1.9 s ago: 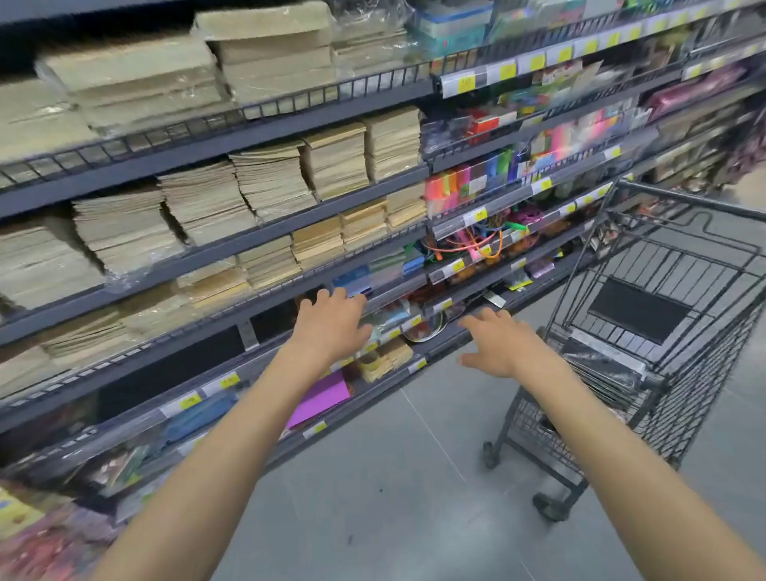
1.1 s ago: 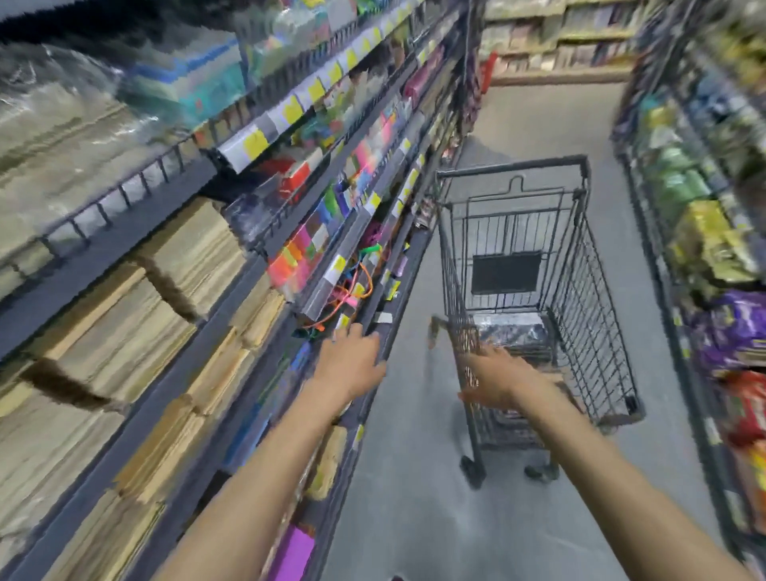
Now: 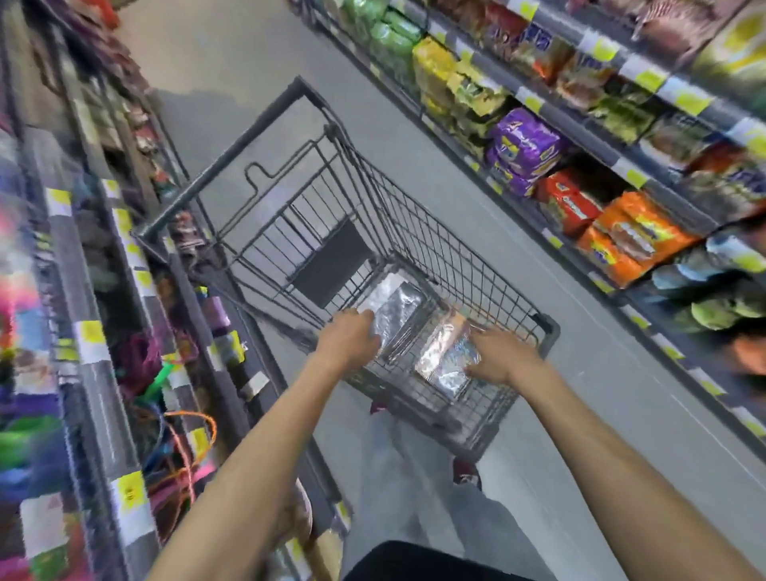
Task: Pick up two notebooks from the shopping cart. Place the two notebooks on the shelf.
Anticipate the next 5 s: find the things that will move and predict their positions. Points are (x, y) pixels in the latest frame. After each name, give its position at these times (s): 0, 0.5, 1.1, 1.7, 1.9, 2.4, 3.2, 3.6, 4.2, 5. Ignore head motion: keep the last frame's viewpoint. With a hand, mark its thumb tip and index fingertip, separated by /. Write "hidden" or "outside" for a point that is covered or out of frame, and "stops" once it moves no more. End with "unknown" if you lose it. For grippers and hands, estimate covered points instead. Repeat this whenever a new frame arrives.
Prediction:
black notebook with white band: (393, 305) (393, 305) (393, 305) (386, 312) (387, 310) (384, 297) (423, 258) (554, 302) outside outside
black notebook with orange band: (450, 355) (450, 355) (450, 355) (451, 349) (450, 345) (447, 331) (505, 342) (693, 465) outside hidden
left hand: (374, 333)/(368, 321) (343, 316)/(346, 307) (353, 333)/(349, 322) (357, 333)/(345, 324) (351, 333)/(346, 321) (353, 300)/(354, 289) (355, 278)/(371, 254) (461, 334)/(487, 281) outside unknown
right hand: (461, 372)/(470, 347) (437, 370)/(452, 371) (438, 382)/(459, 392) (435, 383)/(448, 389) (439, 378)/(452, 382) (452, 357)/(463, 357) (513, 409)/(523, 384) (675, 579)/(713, 578) outside unknown

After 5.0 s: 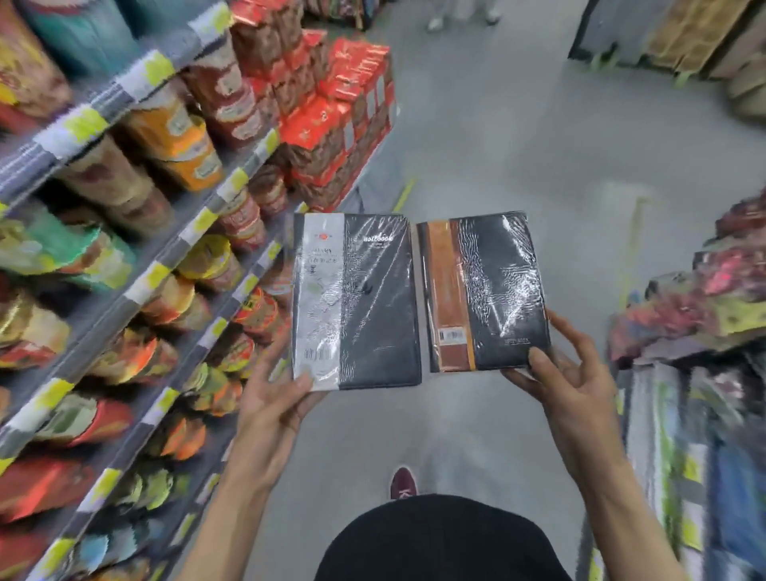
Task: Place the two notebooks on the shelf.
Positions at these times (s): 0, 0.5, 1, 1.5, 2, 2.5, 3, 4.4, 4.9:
black notebook with white band: (356, 301) (507, 156) (629, 167) (735, 259) outside outside outside outside outside
black notebook with orange band: (485, 292) (613, 190) (699, 233) (762, 369) outside outside outside outside outside
left hand: (312, 381)/(300, 335) (454, 191)/(456, 161) (562, 173)/(580, 153) (663, 230)/(693, 226) (728, 348)/(761, 345) (755, 390)/outside outside outside outside
right hand: (533, 352)/(543, 315) (635, 241)/(661, 222) (695, 274)/(735, 273) (717, 385)/(762, 409) (759, 537)/outside (763, 549)/outside outside outside outside

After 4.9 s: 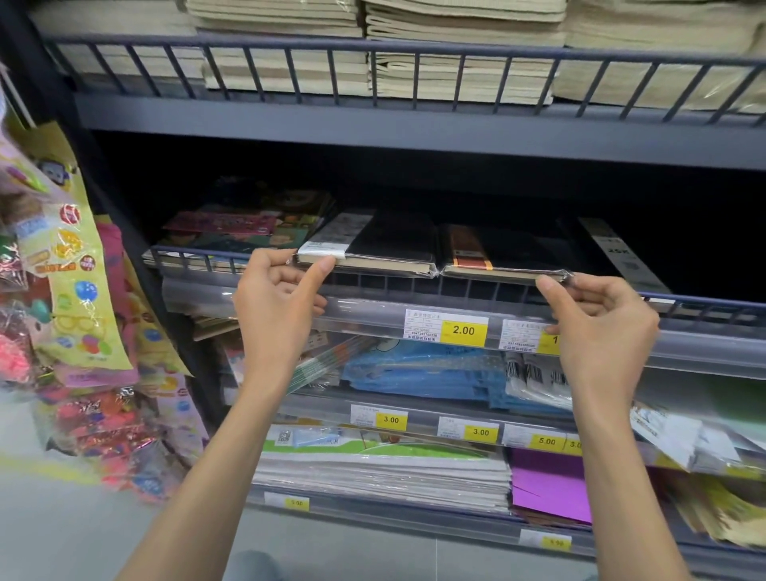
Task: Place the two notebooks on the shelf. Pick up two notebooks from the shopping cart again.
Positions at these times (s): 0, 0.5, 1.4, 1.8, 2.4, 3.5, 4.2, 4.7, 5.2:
left hand: (324, 252)/(292, 251) (329, 247)/(297, 247) (305, 256)/(291, 265) (308, 311)/(283, 301) (290, 104)/(271, 110) unknown
right hand: (547, 274)/(565, 278) (550, 273)/(568, 279) (545, 291)/(584, 279) (550, 343)/(573, 323) outside/(723, 176) unknown

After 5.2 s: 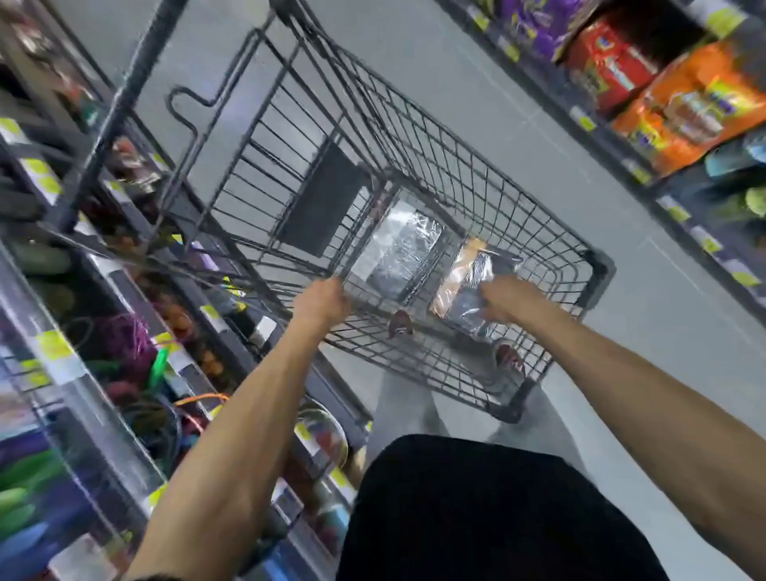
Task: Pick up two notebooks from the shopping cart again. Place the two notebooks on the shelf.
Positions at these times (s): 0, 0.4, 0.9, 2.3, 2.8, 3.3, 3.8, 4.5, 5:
black notebook with white band: (399, 248) (399, 248) (399, 248) (394, 243) (380, 203) (470, 150) outside outside outside
black notebook with orange band: (474, 287) (474, 287) (474, 287) (464, 282) (485, 272) (658, 332) outside outside hidden
left hand: (344, 298)/(338, 294) (343, 275)/(342, 272) (366, 275)/(351, 263) (357, 249)/(350, 241) (327, 227)/(326, 203) (362, 206)/(372, 155) (648, 350)/(704, 272) outside outside
right hand: (484, 317)/(485, 302) (470, 321)/(478, 319) (466, 313)/(479, 323) (479, 296)/(490, 289) (510, 300)/(512, 273) (665, 443)/(729, 434) outside outside unknown

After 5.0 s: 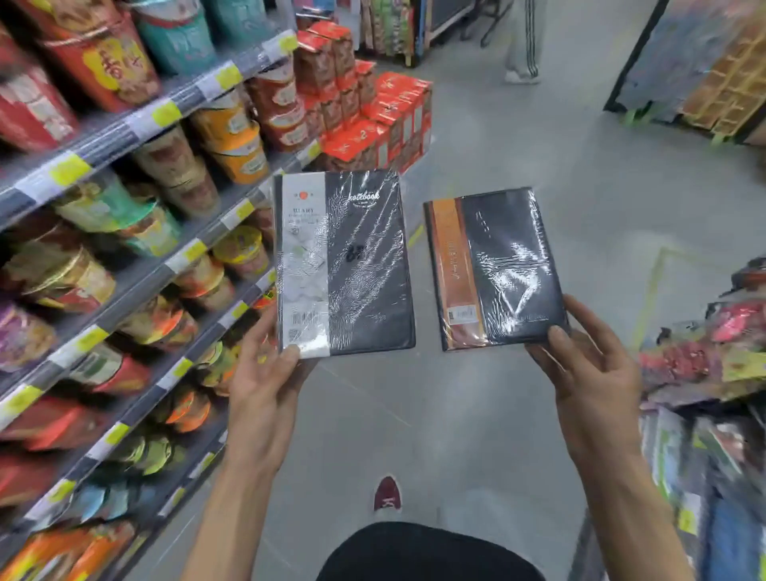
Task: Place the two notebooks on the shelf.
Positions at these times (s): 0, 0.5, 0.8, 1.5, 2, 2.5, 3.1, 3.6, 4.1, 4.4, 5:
black notebook with white band: (345, 262) (543, 158) (630, 156) outside outside outside outside outside outside outside outside
black notebook with orange band: (496, 268) (676, 195) outside outside outside outside outside outside outside outside outside
left hand: (295, 351)/(281, 311) (468, 215)/(469, 183) (543, 198)/(555, 169) (680, 228)/(707, 220) (718, 336)/(744, 340) (743, 394)/outside outside outside outside outside outside
right hand: (551, 332)/(563, 297) (710, 260)/(741, 230) outside outside (747, 547)/outside outside outside outside outside outside outside

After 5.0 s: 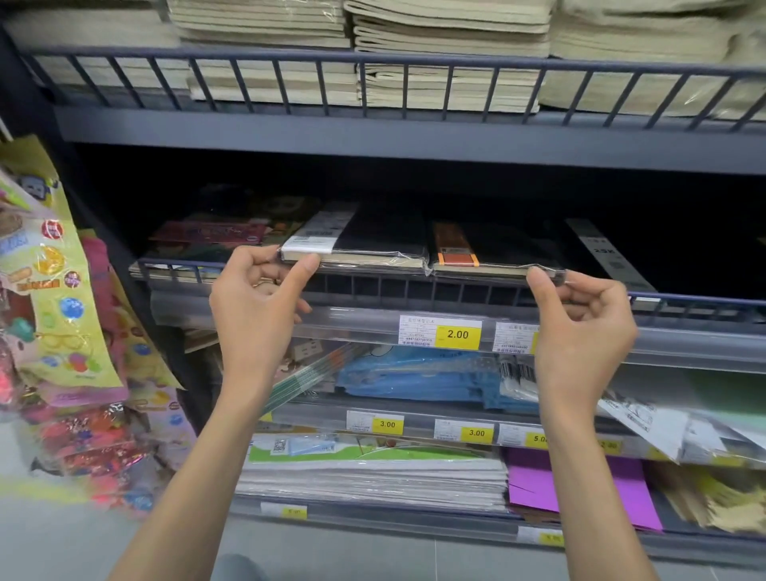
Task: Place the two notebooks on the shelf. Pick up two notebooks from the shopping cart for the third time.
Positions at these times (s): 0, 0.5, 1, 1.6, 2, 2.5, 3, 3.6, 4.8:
black notebook with orange band: (494, 248) (492, 246) (494, 246) (506, 232) (506, 232) (506, 232) (506, 232) hidden hidden
left hand: (310, 251)/(282, 251) (314, 248)/(285, 251) (312, 251)/(285, 253) (273, 250)/(262, 244) (265, 244)/(238, 233) outside unknown
right hand: (543, 267)/(566, 275) (544, 262)/(562, 270) (544, 263)/(564, 268) (526, 300)/(549, 275) (588, 273)/(595, 251) unknown

